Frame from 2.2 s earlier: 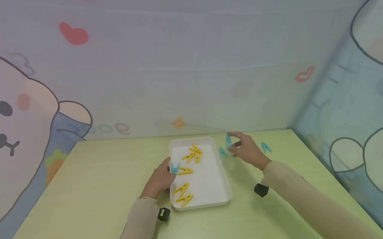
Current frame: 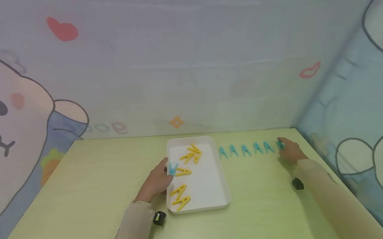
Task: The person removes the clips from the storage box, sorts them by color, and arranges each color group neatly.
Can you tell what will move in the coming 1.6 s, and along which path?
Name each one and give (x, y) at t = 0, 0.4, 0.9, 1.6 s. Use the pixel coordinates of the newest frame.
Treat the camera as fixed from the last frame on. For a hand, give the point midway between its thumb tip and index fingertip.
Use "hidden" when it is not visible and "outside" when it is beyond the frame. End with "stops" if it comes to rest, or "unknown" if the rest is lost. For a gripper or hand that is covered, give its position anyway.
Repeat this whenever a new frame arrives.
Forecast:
right hand: (273, 143) (273, 143) (269, 127) (202, 164)

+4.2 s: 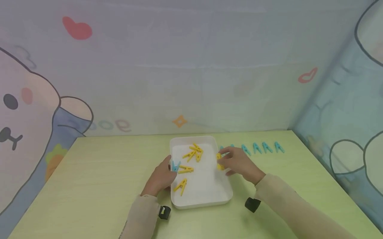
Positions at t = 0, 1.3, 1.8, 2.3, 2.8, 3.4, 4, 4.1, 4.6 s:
yellow clip: (220, 161) (227, 157) (228, 160) (230, 163) stops
yellow clip: (181, 187) (181, 187) (181, 187) (181, 187) (181, 187) (184, 192) (191, 178) (194, 174) (206, 160)
right hand: (216, 156) (224, 155) (214, 144) (191, 169) (182, 177) (183, 179) (189, 168) (191, 165) (203, 153)

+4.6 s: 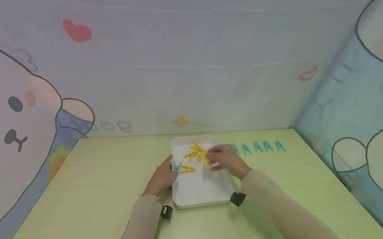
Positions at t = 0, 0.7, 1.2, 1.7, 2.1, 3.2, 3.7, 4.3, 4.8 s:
yellow clip: (208, 159) (230, 156) (240, 160) stops
yellow clip: (187, 169) (187, 169) (187, 169) (187, 169) (187, 169) (187, 169) (186, 173) (190, 164) (199, 156)
right hand: (204, 152) (226, 149) (236, 154) (238, 157) (236, 156) (196, 154) (186, 167) (188, 165) (195, 156)

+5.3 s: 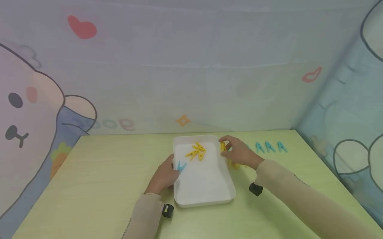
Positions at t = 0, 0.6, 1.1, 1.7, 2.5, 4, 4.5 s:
yellow clip: (223, 147) (250, 150) (253, 157) (253, 159) stops
yellow clip: (201, 155) (201, 155) (201, 155) (201, 155) (201, 155) (201, 157) (212, 146)
right hand: (217, 146) (243, 149) (249, 155) (249, 157) (234, 131) (199, 155) (207, 143)

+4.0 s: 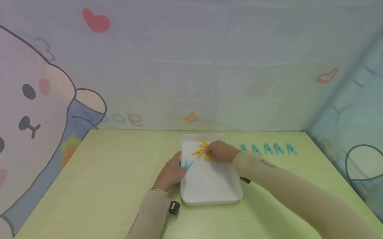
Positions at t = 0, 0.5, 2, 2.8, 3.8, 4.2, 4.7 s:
yellow clip: (208, 156) (220, 145) (270, 158) (273, 160) stops
right hand: (206, 154) (215, 142) (265, 154) (266, 140) (211, 128) (199, 141) (194, 149)

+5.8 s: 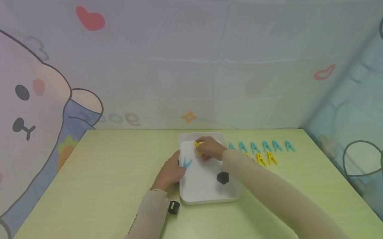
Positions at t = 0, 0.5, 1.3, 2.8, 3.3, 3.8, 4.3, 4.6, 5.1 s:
yellow clip: (199, 152) (207, 137) (248, 136) (281, 155) (281, 154) (282, 156) stops
right hand: (195, 145) (205, 134) (243, 131) (276, 151) (279, 147) (273, 124) (227, 116) (196, 135) (184, 159)

